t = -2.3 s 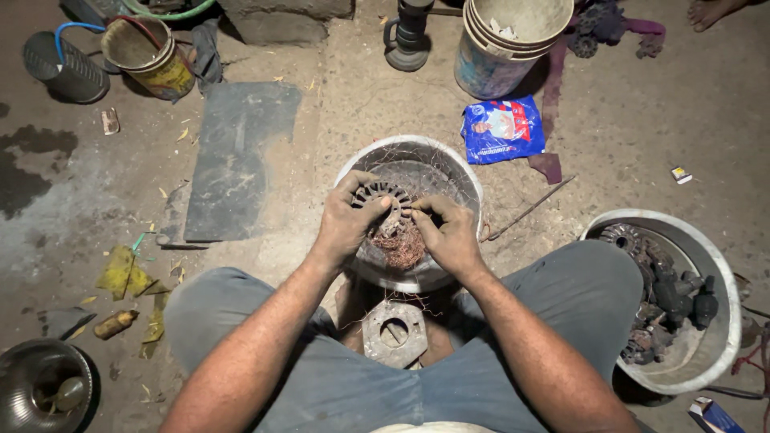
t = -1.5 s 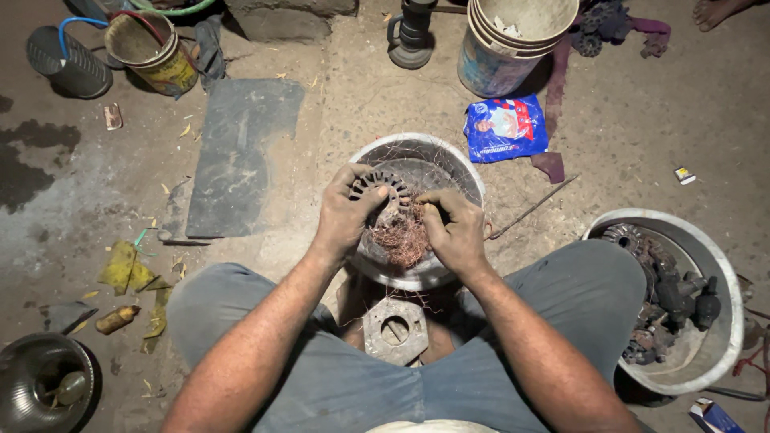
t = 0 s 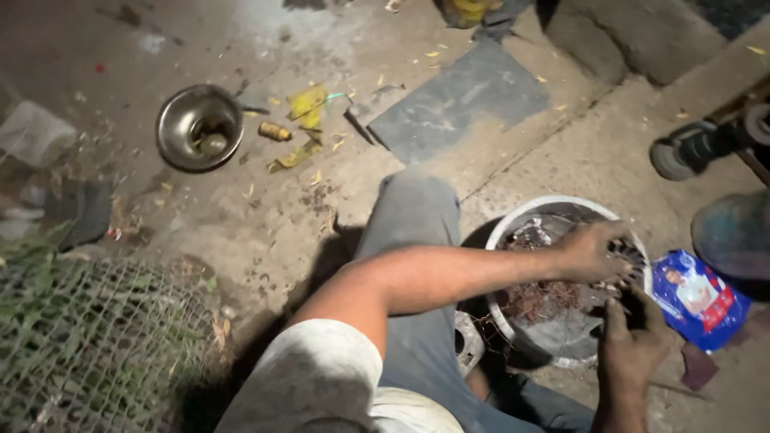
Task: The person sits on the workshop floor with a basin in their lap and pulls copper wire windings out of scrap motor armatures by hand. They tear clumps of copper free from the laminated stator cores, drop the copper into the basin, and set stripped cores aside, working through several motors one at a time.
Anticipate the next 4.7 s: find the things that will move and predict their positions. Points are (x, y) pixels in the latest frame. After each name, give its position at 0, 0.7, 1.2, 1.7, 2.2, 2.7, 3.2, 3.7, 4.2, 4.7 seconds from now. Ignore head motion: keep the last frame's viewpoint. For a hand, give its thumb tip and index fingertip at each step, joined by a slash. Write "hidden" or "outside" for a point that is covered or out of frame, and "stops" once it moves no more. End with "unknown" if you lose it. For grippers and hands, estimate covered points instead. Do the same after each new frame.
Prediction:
round slotted metal stator core: (618, 260) (598, 263) (614, 272) (614, 283) (609, 273) (602, 282) (593, 278) (594, 277) (591, 276) (587, 280)
clump of fine copper wire: (544, 298) (565, 303) (566, 309) (575, 317) (575, 312) (561, 319) (571, 326) (575, 326) (577, 328) (568, 324)
left hand: (624, 267)/(632, 237) (615, 267)/(618, 248) (628, 274)/(631, 259) (627, 286)/(634, 268) (621, 277)/(623, 260) (613, 278)/(621, 264) (604, 276)/(608, 260) (608, 274)/(611, 257) (603, 278)/(610, 262) (602, 280)/(605, 264)
right hand: (612, 298)/(626, 283) (642, 310)/(639, 306) (619, 316)/(617, 314) (634, 320)/(633, 313) (644, 322)/(638, 318) (613, 311)/(610, 305) (616, 330)/(626, 312) (633, 327)/(631, 320) (646, 325)/(638, 324) (616, 327)/(627, 312)

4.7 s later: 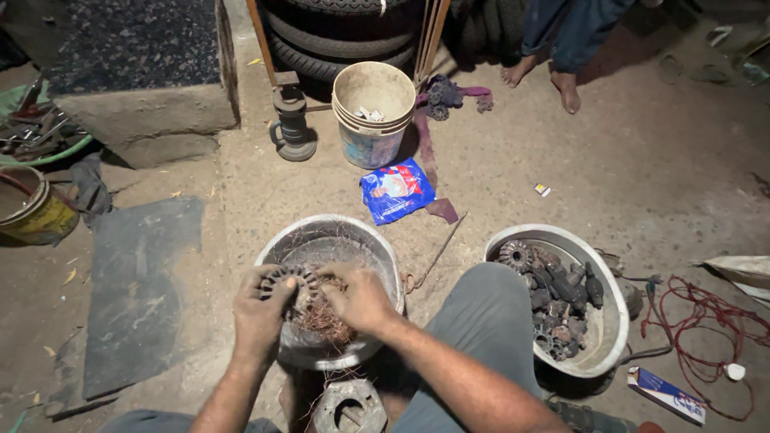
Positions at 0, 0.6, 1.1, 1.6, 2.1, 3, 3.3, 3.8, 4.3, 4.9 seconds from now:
round slotted metal stator core: (288, 290) (293, 286) (278, 285) (298, 286) (269, 284) (290, 288) (280, 287) (273, 287) (297, 287) (287, 284)
left hand: (290, 280)/(282, 270) (296, 277)/(289, 266) (284, 276)/(270, 267) (303, 280)/(295, 268) (275, 275)/(270, 263) (291, 280)/(282, 268) (283, 278)/(272, 268) (280, 275)/(272, 263) (298, 280)/(288, 268) (290, 278)/(279, 263)
right hand: (330, 288)/(324, 273) (335, 274)/(337, 276) (333, 282)/(332, 264) (336, 275)/(335, 274) (323, 284)/(325, 285) (330, 287)/(329, 285) (329, 284)/(327, 285) (334, 286)/(330, 268) (337, 281)/(339, 280) (331, 287)/(334, 286)

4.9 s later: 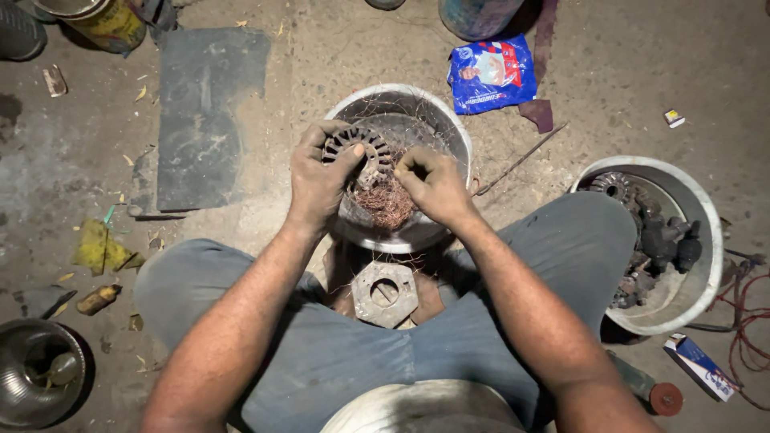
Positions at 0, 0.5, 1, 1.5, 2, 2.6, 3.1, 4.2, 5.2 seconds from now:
round slotted metal stator core: (356, 155) (364, 154) (363, 158) (365, 155) (362, 153) (372, 162) (362, 152) (347, 140) (346, 139)
left hand: (361, 149)/(351, 129) (369, 146)/(357, 127) (367, 150)/(358, 130) (368, 149)/(358, 129) (367, 145)/(356, 124) (376, 155)/(368, 135) (367, 145)/(357, 128) (354, 135)/(344, 119) (354, 136)/(345, 122)
right hand: (400, 172)/(403, 171) (407, 160)/(405, 154) (419, 154)/(421, 161) (404, 172)/(399, 146) (414, 162)/(412, 159) (414, 158)/(411, 158) (406, 166)/(400, 144) (421, 155)/(413, 142) (419, 154)/(415, 155)

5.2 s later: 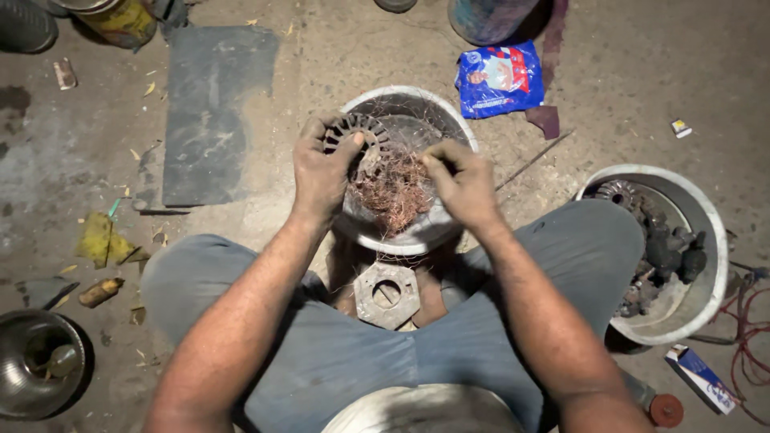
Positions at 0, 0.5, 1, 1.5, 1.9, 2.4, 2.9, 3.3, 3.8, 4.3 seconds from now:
round slotted metal stator core: (355, 142) (371, 153) (378, 159) (370, 155) (360, 153) (358, 157) (417, 161) (408, 149) (495, 160) (681, 293)
left hand: (363, 139)/(355, 125) (374, 147)/(366, 127) (384, 152)/(376, 133) (376, 149)/(367, 131) (365, 146)/(355, 130) (359, 145)/(358, 136) (413, 131)/(422, 125) (405, 114)/(395, 121) (359, 157)/(343, 157) (360, 166)/(346, 172)
right hand: (426, 159)/(422, 159) (419, 169)/(415, 156) (425, 168)/(416, 154) (422, 168)/(418, 161) (423, 168)/(419, 168) (445, 169)/(447, 152) (437, 161)/(431, 155) (416, 121)/(413, 123) (522, 155)/(521, 151) (710, 287)/(703, 303)

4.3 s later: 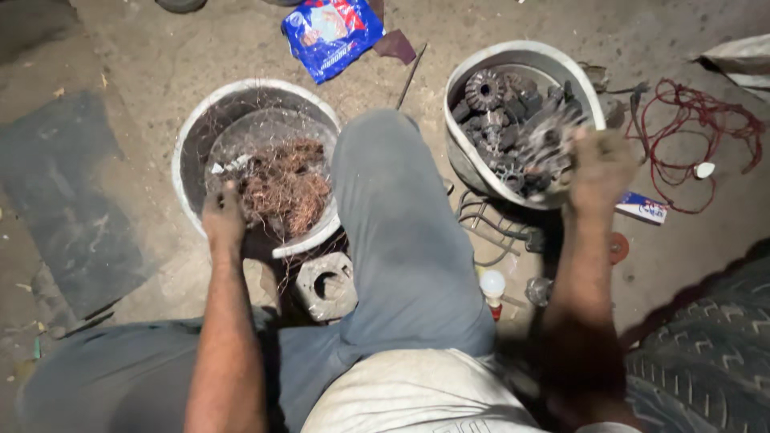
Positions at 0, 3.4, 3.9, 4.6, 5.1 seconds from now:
round slotted metal stator core: (551, 147) (474, 11) stops
tangled bundle of thicker copper wire: hidden (404, 99) (407, 101) (474, 124) (406, 102)
right hand: (569, 129)/(571, 145) (556, 77)/outside (396, 142)/(379, 120) (475, 157)/(498, 89) (394, 167)/(426, 63)

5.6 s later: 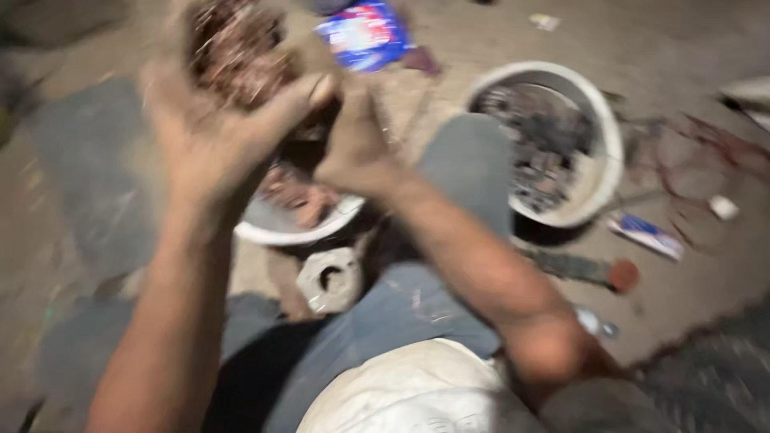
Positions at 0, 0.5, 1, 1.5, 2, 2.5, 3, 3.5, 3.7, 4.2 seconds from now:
tangled bundle of thicker copper wire: (241, 54) (271, 107) (291, 112) (307, 116) (318, 118) (270, 121) (241, 119) (186, 146) (187, 143) (219, 106)
left hand: (310, 87)/(253, 27) (283, 129)/(277, 85) (282, 144)/(281, 83) (319, 179)/(305, 180) (301, 155)/(254, 100) (267, 119)/(240, 77) (155, 109)/(178, 82) (80, 60)/(153, 20) (37, 68)/outside (175, 56)/(213, 35)
right hand: (292, 150)/(294, 90) (298, 225)/(282, 143) (259, 167)/(245, 154) (273, 223)/(259, 190) (318, 139)/(296, 135) (367, 90)/(356, 45) (264, 40)/(253, 75) (126, 219)/(61, 92) (125, 192)/(126, 115) (177, 71)/outside

